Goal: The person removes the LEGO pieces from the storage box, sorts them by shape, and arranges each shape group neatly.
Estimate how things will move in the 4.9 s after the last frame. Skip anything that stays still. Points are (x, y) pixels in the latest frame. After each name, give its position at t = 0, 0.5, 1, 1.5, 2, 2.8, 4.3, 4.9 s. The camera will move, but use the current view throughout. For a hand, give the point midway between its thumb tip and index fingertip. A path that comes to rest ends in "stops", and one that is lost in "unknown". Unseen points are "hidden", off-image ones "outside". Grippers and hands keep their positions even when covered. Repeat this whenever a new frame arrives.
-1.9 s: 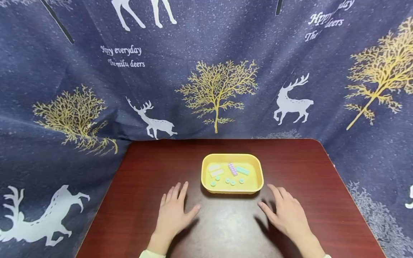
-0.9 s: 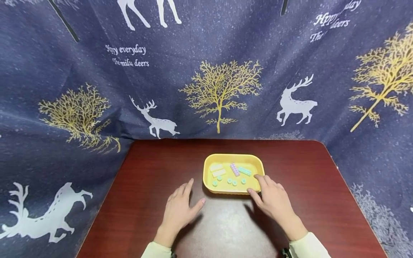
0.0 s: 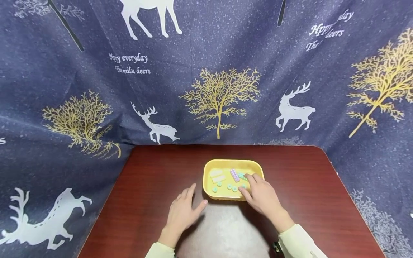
left hand: (199, 192) (202, 187) (204, 184) (207, 181) (208, 180) (208, 178) (203, 181) (204, 181)
right hand: (242, 183) (238, 178) (237, 176) (236, 174) (233, 173) (234, 178) stops

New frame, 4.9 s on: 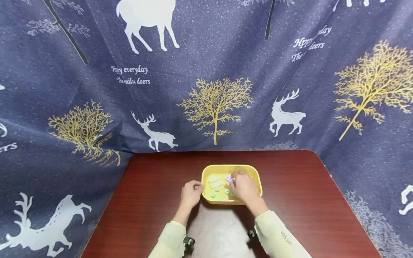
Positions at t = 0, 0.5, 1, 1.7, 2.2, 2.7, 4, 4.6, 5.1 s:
purple rectangular LEGO brick: (231, 180) (230, 183) (227, 187) (223, 196) (219, 203) (216, 210) (211, 223) stops
right hand: (231, 183) (229, 185) (227, 190) (222, 199) (218, 205) (215, 212) (211, 225) stops

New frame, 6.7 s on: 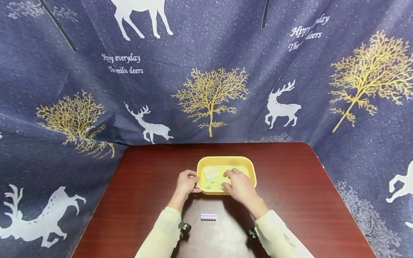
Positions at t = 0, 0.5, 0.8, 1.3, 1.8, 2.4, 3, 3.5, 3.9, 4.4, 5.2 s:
right hand: (223, 181) (226, 178) (226, 177) (229, 175) (229, 171) (231, 169) (230, 173) (231, 175) (232, 175) (230, 171) (224, 175)

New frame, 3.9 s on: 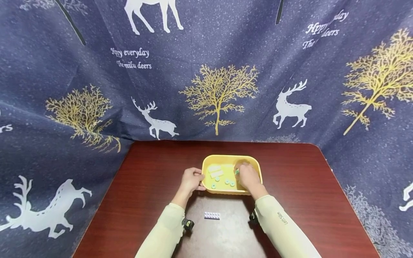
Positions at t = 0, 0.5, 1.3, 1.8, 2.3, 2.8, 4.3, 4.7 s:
green rectangular LEGO brick: (238, 171) (237, 170) (235, 174) (234, 178) (233, 185) (234, 192) (231, 210) (230, 213)
right hand: (237, 174) (236, 171) (230, 175) (228, 179) (228, 185) (227, 193) (226, 211) (226, 215)

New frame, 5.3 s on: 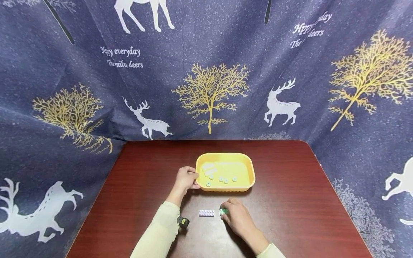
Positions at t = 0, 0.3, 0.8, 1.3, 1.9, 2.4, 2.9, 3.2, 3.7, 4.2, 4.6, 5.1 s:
right hand: (221, 214) (220, 214) (220, 205) (217, 190) (217, 179) (215, 177) (214, 175) (212, 173) (210, 172) (206, 173) stops

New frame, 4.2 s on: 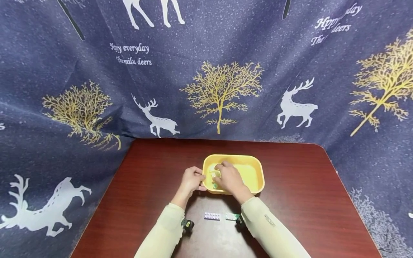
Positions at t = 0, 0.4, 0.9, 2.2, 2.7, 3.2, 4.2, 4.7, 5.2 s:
pale yellow rectangular LEGO brick: (216, 174) (215, 174) (216, 175) (221, 173) (222, 173) (226, 175) (237, 181) (241, 188) (246, 194)
right hand: (214, 175) (215, 175) (216, 176) (220, 174) (220, 174) (222, 175) (232, 182) (238, 187) (242, 194)

